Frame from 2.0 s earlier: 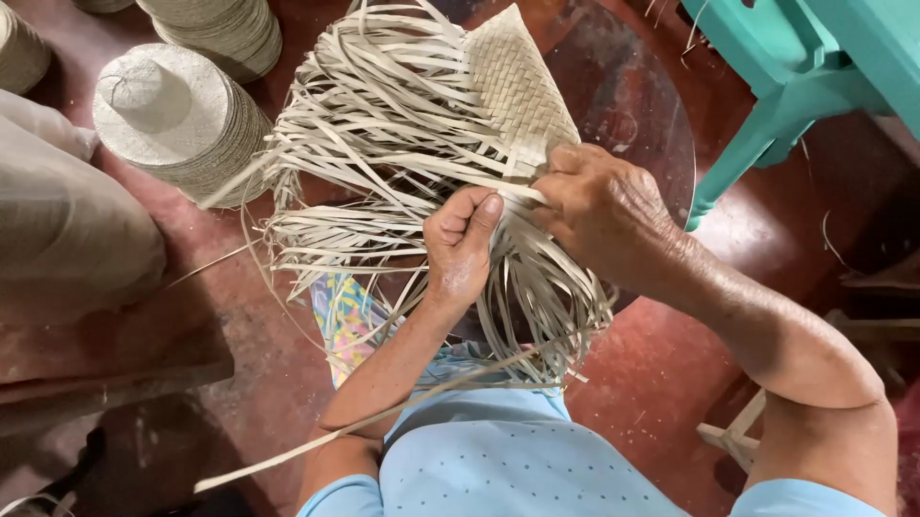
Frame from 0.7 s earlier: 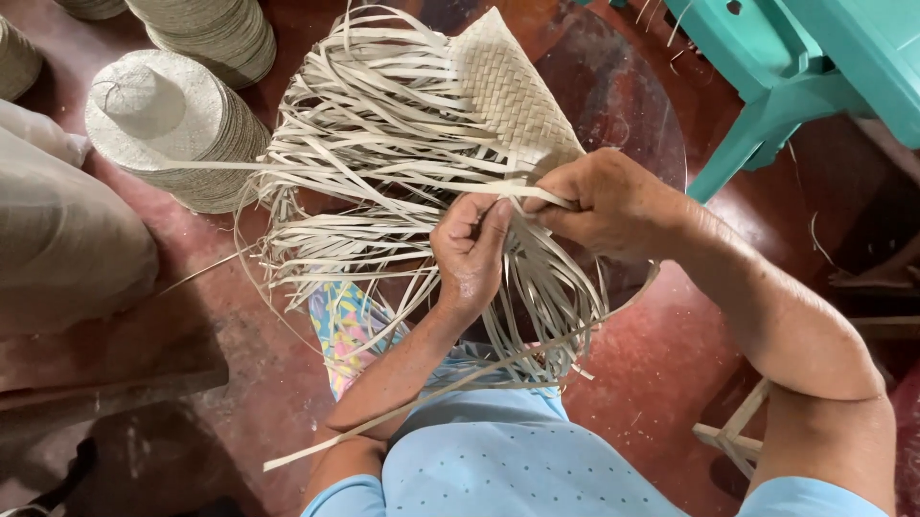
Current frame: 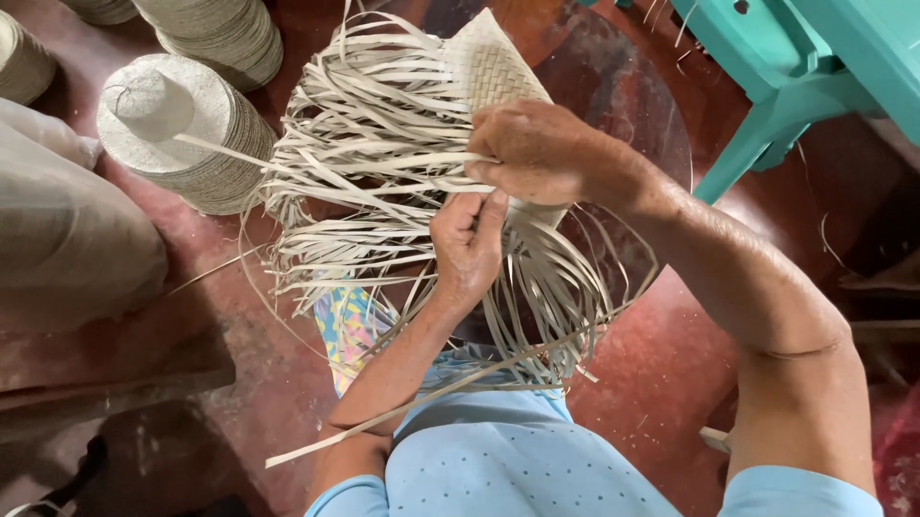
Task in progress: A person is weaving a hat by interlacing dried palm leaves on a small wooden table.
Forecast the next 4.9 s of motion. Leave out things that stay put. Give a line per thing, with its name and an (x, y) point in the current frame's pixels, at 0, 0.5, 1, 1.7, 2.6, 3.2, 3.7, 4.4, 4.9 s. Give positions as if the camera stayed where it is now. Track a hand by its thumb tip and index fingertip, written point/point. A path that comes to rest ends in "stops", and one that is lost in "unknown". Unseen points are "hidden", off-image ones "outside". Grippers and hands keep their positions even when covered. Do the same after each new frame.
left hand: (500, 197)/(497, 226) (498, 188)/(504, 198) (492, 189)/(497, 198) (491, 186)/(499, 197) (495, 180)/(503, 199) (493, 185)/(495, 220) (497, 185)/(502, 206) (478, 184)/(478, 222) (484, 180)/(504, 197)
right hand: (472, 172)/(507, 183) (504, 219)/(544, 226) (517, 204)/(529, 190) (469, 175)/(507, 181) (509, 216)/(536, 209) (528, 188)/(535, 175) (477, 174)/(521, 168) (476, 162)/(496, 147) (522, 206)/(539, 206)

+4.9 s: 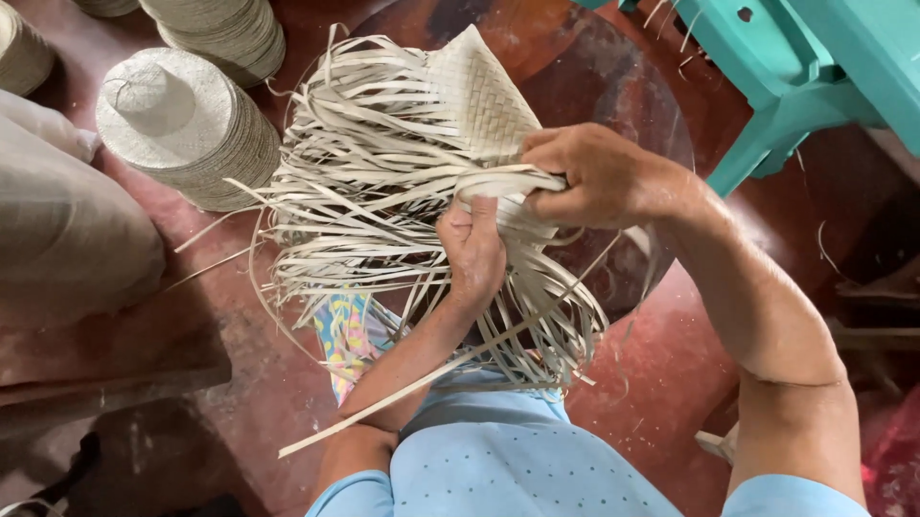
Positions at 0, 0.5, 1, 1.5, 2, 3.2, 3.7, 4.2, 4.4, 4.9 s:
partly woven palm leaf hat with loose strands: (457, 164) (461, 161) (457, 164) (465, 165) (461, 170) (454, 175) (458, 206) (459, 239) (469, 249) (496, 264)
left hand: (492, 183)/(513, 201) (516, 195)/(518, 203) (508, 192)/(512, 192) (441, 173)/(456, 185) (219, 125)/(219, 150) (512, 205)/(502, 225) (536, 279)/(560, 262) (546, 320)/(597, 268) (553, 312)/(596, 266) (576, 303)/(604, 273)
right hand: (530, 209)/(547, 210) (572, 276)/(583, 201) (536, 278)/(580, 187) (584, 235)/(583, 240) (577, 232)/(580, 239) (672, 183)/(683, 162) (489, 111)/(469, 84) (513, 262)/(509, 216) (546, 294)/(541, 250) (599, 302)/(605, 267)

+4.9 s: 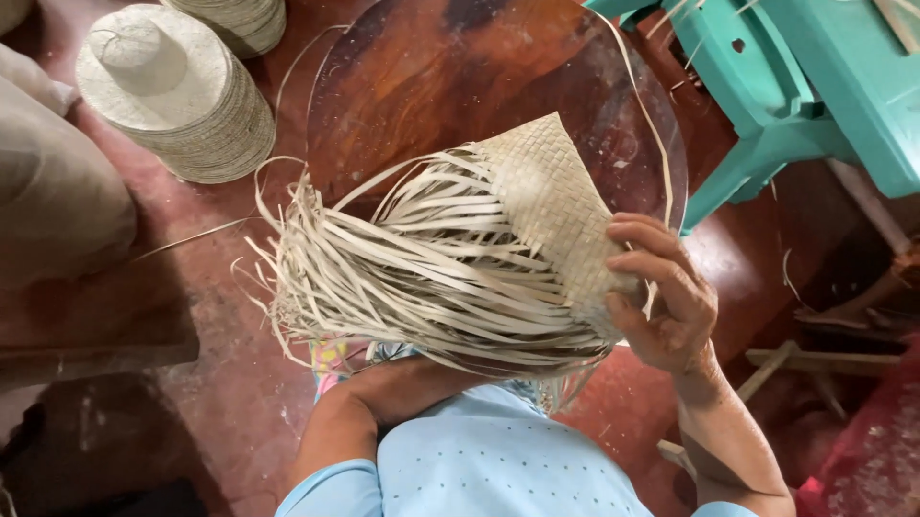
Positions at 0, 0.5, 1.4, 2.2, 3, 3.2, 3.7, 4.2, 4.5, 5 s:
partly woven palm leaf hat with loose strands: (496, 256) (508, 255) (503, 227) (540, 254) (581, 136) (564, 133) (560, 136) (556, 139) (568, 150) (559, 153)
left hand: (568, 302)/(595, 275) (614, 312)/(632, 294) (470, 296)/(480, 290) (321, 103)/(271, 63) (539, 166)/(554, 177) (572, 125)/(559, 140) (551, 151)/(522, 165) (583, 173)/(519, 212) (605, 198)/(593, 187) (590, 196)/(570, 188)
right hand: (601, 296)/(609, 262) (616, 269)/(577, 262) (571, 88)/(559, 109) (671, 154)/(624, 194) (715, 57)/(675, 82) (703, 55)/(664, 82) (632, 92)/(653, 63) (627, 108)/(651, 61) (600, 187)/(599, 177) (596, 175)/(582, 178)

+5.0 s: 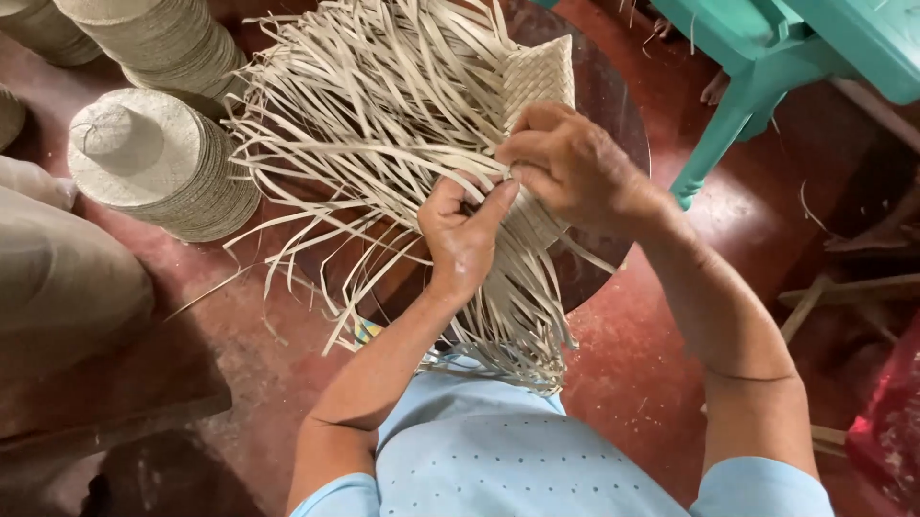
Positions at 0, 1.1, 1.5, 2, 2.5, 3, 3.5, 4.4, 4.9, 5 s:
partly woven palm leaf hat with loose strands: (474, 151) (466, 148) (464, 154) (461, 153) (456, 148) (459, 144) (467, 146) (467, 147) (461, 142) (461, 141)
left hand: (515, 186)/(495, 182) (467, 203)/(445, 198) (469, 211)/(467, 213) (478, 217)/(479, 214) (485, 211)/(487, 208) (485, 204)/(489, 208) (486, 191)/(494, 194) (493, 187)/(502, 193) (487, 195)/(491, 211) (484, 193)/(486, 214)
right hand: (517, 164)/(504, 170) (544, 171)/(533, 156) (548, 173)/(528, 165) (502, 182)/(496, 178) (469, 171)/(471, 186) (469, 165)/(468, 173) (494, 233)/(501, 232) (506, 216)/(517, 214) (492, 170)/(458, 149) (494, 174)/(484, 157)

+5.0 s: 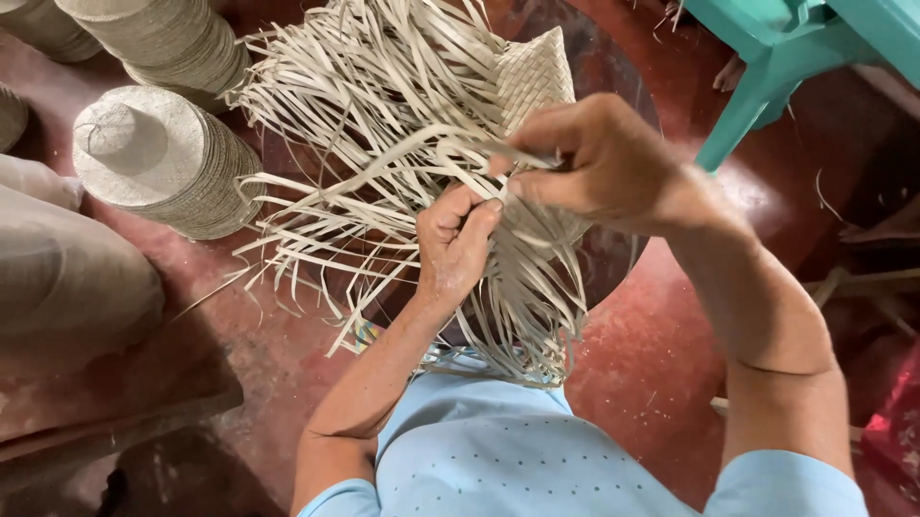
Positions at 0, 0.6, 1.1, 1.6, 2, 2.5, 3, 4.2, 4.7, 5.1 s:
partly woven palm leaf hat with loose strands: (471, 151) (471, 145) (479, 140) (475, 147) (467, 148) (464, 145) (464, 146) (469, 149) (454, 154) (451, 153)
left hand: (495, 203)/(497, 225) (484, 189)/(487, 215) (505, 186)/(491, 228) (512, 197)/(511, 215) (522, 198)/(521, 188) (493, 197)/(506, 194) (504, 186)/(513, 209) (512, 191)/(519, 186) (505, 189)/(516, 198) (483, 189)/(476, 225)
right hand: (506, 188)/(497, 170) (510, 228)/(543, 220) (535, 214)/(545, 195) (546, 221)/(573, 220) (526, 186)/(524, 206) (494, 169)/(534, 170) (513, 237)/(539, 235) (529, 208)/(559, 224) (489, 174)/(477, 164) (487, 169)/(529, 165)

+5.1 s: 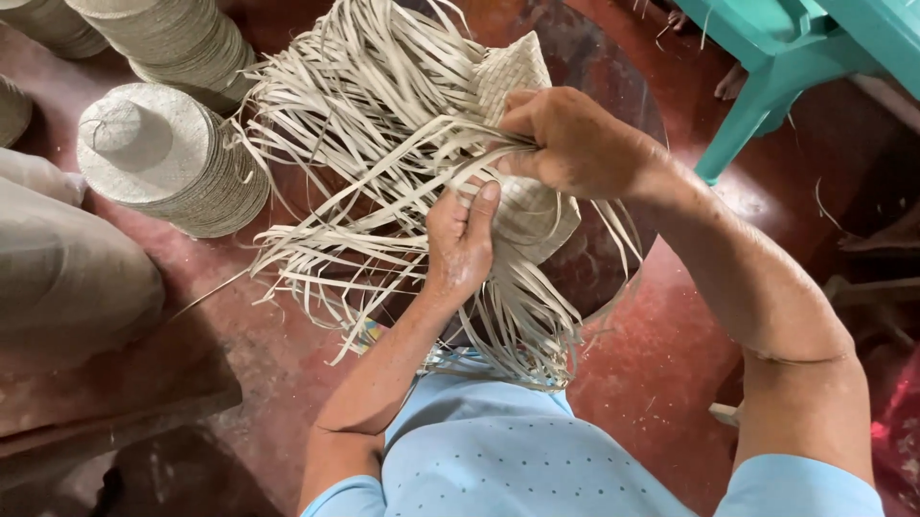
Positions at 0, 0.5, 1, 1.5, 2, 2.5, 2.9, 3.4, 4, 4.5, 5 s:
partly woven palm leaf hat with loose strands: (463, 155) (459, 153) (462, 153) (464, 155) (462, 151) (457, 153) (452, 157) (455, 149) (426, 153) (431, 153) (421, 161)
left hand: (494, 191)/(485, 227) (496, 188)/(479, 228) (505, 174)/(505, 188) (496, 192)/(501, 192) (494, 172)/(477, 165) (287, 75)/(297, 100) (445, 211)/(447, 213) (492, 175)/(480, 190) (478, 190)/(485, 185) (473, 180)/(464, 186) (461, 181)/(447, 198)
right hand: (498, 172)/(541, 168) (479, 168)/(528, 155) (551, 221)/(597, 172) (576, 211)/(619, 211) (549, 267)/(567, 230) (566, 268)/(571, 262) (563, 258)/(572, 269) (695, 148)/(719, 138) (433, 204)/(436, 206) (470, 155)/(458, 167) (465, 136)/(428, 156)

